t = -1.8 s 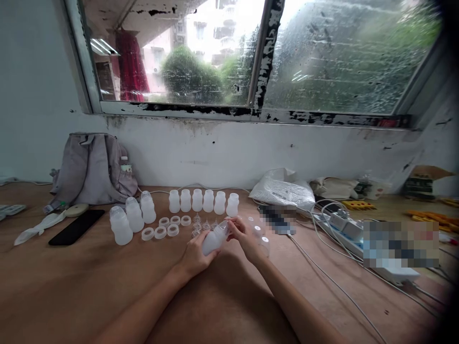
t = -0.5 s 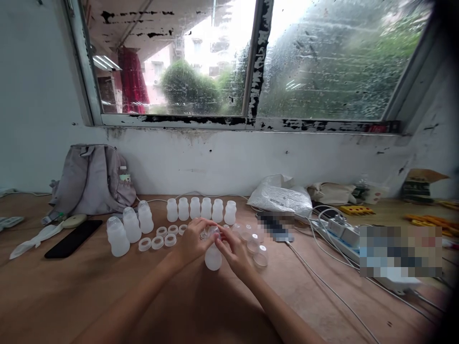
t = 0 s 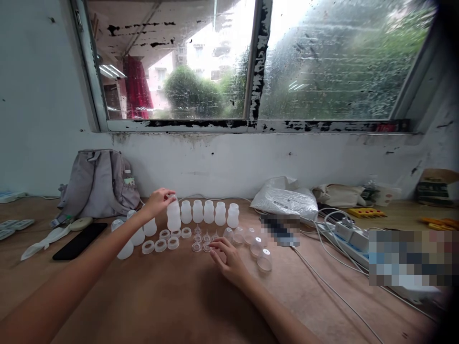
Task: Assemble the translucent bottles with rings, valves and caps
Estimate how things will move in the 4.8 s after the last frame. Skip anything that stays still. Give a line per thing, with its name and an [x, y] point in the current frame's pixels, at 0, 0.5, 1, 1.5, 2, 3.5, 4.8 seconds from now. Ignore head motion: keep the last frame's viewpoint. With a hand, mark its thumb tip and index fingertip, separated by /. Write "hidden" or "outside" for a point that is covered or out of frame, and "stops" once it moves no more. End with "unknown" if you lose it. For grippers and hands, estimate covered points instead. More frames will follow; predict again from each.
translucent bottle: [174, 217] [162, 218] stops
translucent bottle: [174, 213] [174, 213] [174, 213] [174, 213] [174, 213] [174, 213] [196, 244]
white screw ring: [173, 243] [173, 243] [173, 245] [200, 248] [203, 260] [210, 257] hidden
clear nipple valve: [207, 247] [207, 247] [206, 251] [204, 263] [204, 260] [210, 256] hidden
clear dome cap: [173, 200] [160, 204] stops
left hand: [176, 198]/[176, 195] [163, 202]/[161, 199] [177, 244]/[174, 242] [204, 252]/[200, 243] [210, 270]/[207, 255] [209, 263]/[211, 256] [193, 245]/[197, 238]
right hand: [214, 251]/[208, 248] [214, 252]/[209, 252] [210, 261]/[203, 252] [219, 254]/[209, 251] [220, 253]/[211, 250] [214, 260]/[212, 254] unknown

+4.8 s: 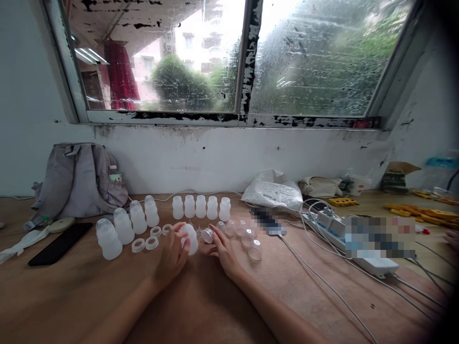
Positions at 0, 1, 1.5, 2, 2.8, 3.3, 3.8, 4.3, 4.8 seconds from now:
translucent bottle: [189, 239] [192, 247] [190, 250] [194, 252] [196, 250] [196, 247] [192, 243] [194, 245] [194, 252]
clear dome cap: [247, 239] [247, 239] [247, 239] [247, 239] [247, 239] [247, 239] [247, 238] [212, 233] [208, 243]
left hand: [186, 240]/[189, 233] [196, 254]/[196, 239] [195, 252]/[196, 242] [194, 262]/[197, 240] [200, 257]/[200, 239] [203, 255]/[201, 236] [197, 251]/[193, 231] [198, 254]/[195, 233] [196, 258]/[195, 238]

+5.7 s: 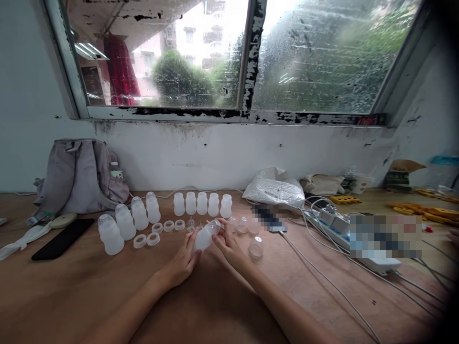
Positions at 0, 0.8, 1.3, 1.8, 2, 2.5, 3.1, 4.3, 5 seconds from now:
translucent bottle: [202, 240] [207, 248] [180, 204] [169, 207] stops
white screw ring: [209, 231] [203, 234] [174, 195] [166, 199] stops
white screw ring: [153, 239] [153, 239] [153, 239] [153, 239] [153, 239] [160, 238] [168, 236] [193, 242] [205, 239]
clear nipple valve: hidden hidden [192, 237] [192, 237] [192, 237] [192, 237] [193, 245] [194, 242] [205, 238]
clear dome cap: [214, 227] [203, 228] [172, 187] [165, 194] stops
left hand: [199, 251]/[200, 229] [201, 237]/[199, 219] [176, 188]/[169, 184] [168, 194]/[164, 191] [169, 194]/[165, 186] [162, 238]/[161, 237] [173, 236]/[170, 235] [193, 235]/[194, 239] [202, 242]/[205, 237]
right hand: [214, 234]/[215, 217] [206, 243]/[199, 235] [206, 245]/[205, 225] [206, 246]/[205, 226] [205, 246]/[203, 228] [193, 256]/[188, 241] [197, 249]/[193, 249] [207, 247]/[198, 236] [208, 241]/[208, 241]

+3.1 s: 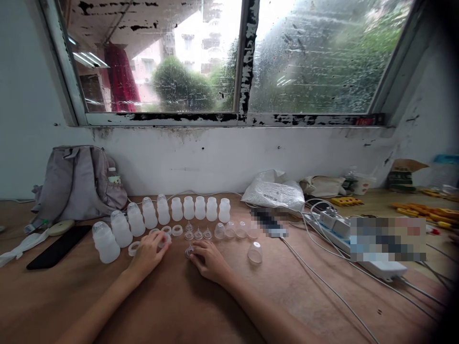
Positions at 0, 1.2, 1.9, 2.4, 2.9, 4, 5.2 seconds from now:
translucent bottle: [177, 209] [177, 209] [177, 209] [177, 209] [177, 210] [191, 252] [195, 253]
white screw ring: [164, 243] [189, 249] [201, 245] [203, 244] [202, 237] [201, 234] [195, 237]
clear nipple valve: [189, 251] [190, 249] [201, 244] [203, 243] [201, 235] [203, 231] [195, 231]
left hand: [169, 243]/[167, 241] [189, 242]/[191, 246] [198, 249]/[202, 243] [196, 250]/[203, 240] [178, 205]/[177, 201] [192, 251]/[190, 235] [169, 196]/[163, 197]
right hand: [193, 256]/[189, 256] [204, 254]/[194, 242] [205, 248]/[205, 247] [208, 246]/[204, 238] [205, 242]/[200, 232] [206, 236]/[207, 229] [200, 246]/[194, 233]

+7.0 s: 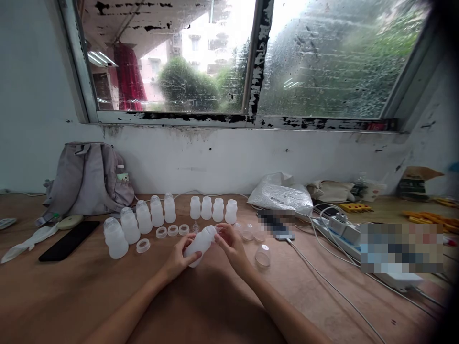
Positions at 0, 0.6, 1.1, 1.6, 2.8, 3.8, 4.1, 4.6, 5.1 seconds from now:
white screw ring: [209, 234] [209, 236] [211, 244] [211, 247] [206, 239] [204, 233] [203, 233] [205, 238] [205, 239]
clear nipple valve: [214, 230] [215, 233] [217, 241] [216, 245] [213, 235] [210, 230] [210, 229] [211, 234] hidden
clear dome cap: [228, 230] [228, 230] [228, 230] [228, 230] [228, 230] [228, 223] [227, 221] [213, 234] [211, 236]
left hand: [201, 252]/[199, 237] [198, 249]/[199, 237] [198, 255]/[201, 244] [197, 253]/[200, 248] [192, 242]/[197, 253] [195, 244]/[194, 236] [193, 243]/[194, 235] [195, 246]/[196, 237] [195, 247]/[197, 239]
right hand: [217, 235]/[215, 228] [220, 235]/[217, 225] [218, 232]/[225, 244] [217, 234]/[225, 247] [213, 244]/[210, 231] unknown

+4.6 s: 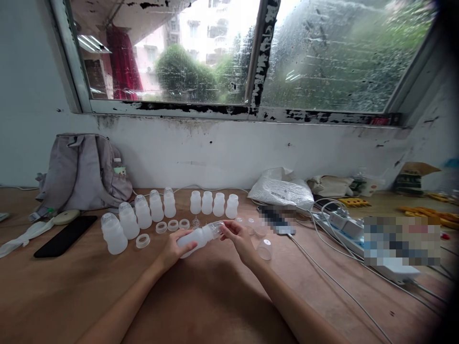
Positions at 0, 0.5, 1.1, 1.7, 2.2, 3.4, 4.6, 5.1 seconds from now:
translucent bottle: [194, 242] [193, 243] [194, 247] [198, 243] [206, 241] [181, 205] stops
white screw ring: [207, 233] [207, 235] [209, 237] [211, 233] [206, 229] [183, 196] stops
clear dome cap: [216, 229] [213, 232] [214, 234] [216, 231] [206, 223] [182, 190] stops
left hand: [197, 242]/[198, 232] [197, 243]/[198, 234] [198, 245]/[200, 239] [202, 246]/[202, 236] [211, 252]/[204, 228] [184, 192]/[181, 188] unknown
right hand: [222, 225]/[218, 224] [220, 229]/[216, 225] [220, 230]/[216, 228] [221, 229]/[216, 223] [224, 226]/[222, 213] [224, 227]/[222, 222] [216, 239]/[212, 234] [215, 240]/[211, 236]

